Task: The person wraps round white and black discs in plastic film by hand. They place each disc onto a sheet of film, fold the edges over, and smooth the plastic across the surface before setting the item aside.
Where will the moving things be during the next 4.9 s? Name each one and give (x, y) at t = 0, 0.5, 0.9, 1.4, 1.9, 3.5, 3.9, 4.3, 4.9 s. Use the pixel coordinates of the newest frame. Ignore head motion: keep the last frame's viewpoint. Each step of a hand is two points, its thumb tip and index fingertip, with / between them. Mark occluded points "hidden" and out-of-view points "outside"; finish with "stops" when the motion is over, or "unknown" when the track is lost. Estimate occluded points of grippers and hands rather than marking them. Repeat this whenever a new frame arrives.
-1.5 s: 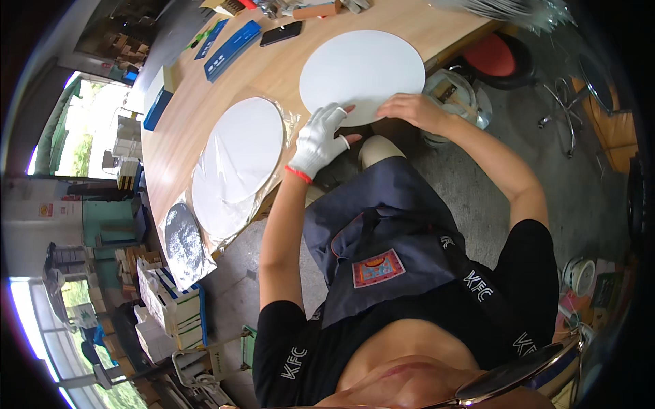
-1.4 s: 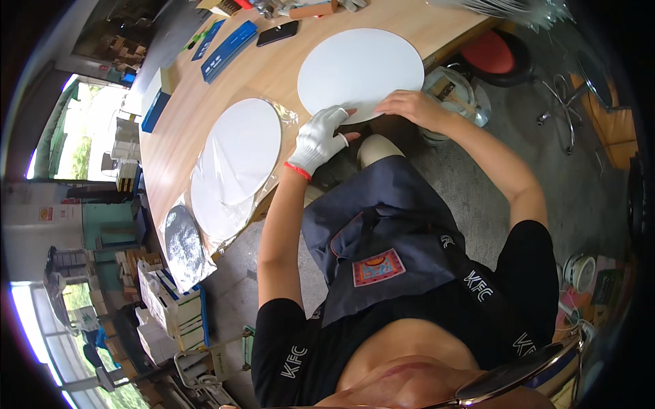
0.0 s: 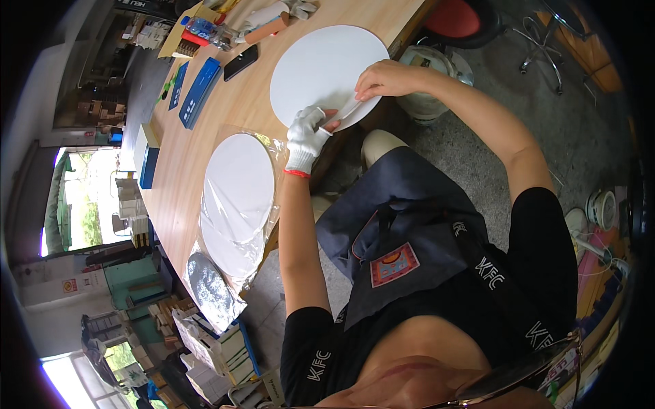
stack of white round discs: (327, 77) (325, 76) (325, 76) (324, 76) (324, 75) (324, 76) (325, 75) (324, 78) (349, 37)
left hand: (336, 124)/(331, 112) (329, 117)/(322, 98) (322, 117)/(328, 99) (339, 126)/(326, 100) (338, 127)/(325, 100) (319, 115)/(323, 100) (324, 119)/(322, 97) (357, 138)/(340, 104) (247, 289)/(234, 294)
right hand: (365, 100)/(362, 99) (368, 109)/(359, 99) (370, 105)/(360, 97) (367, 99)/(359, 95) (365, 98)/(359, 94) (362, 97)/(361, 91) (369, 81)/(381, 72) (375, 75)/(375, 77) (345, 102)/(350, 107)

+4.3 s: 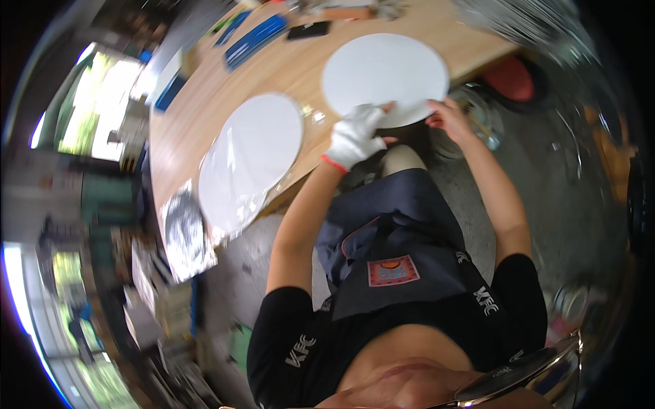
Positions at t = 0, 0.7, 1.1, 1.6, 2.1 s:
stack of white round discs: (385, 80) (424, 55) stops
white round disc: (261, 142) (261, 142) (264, 139) (317, 95) (314, 102)
left hand: (392, 145)/(391, 108) (225, 247)/(209, 248) (234, 229)/(237, 229) (212, 254)/(205, 256) (189, 254)/(189, 251)
right hand: (428, 97)/(426, 99) (396, 108)/(396, 115) (282, 152)/(268, 133) (343, 110)/(330, 89) (356, 136)/(334, 112)

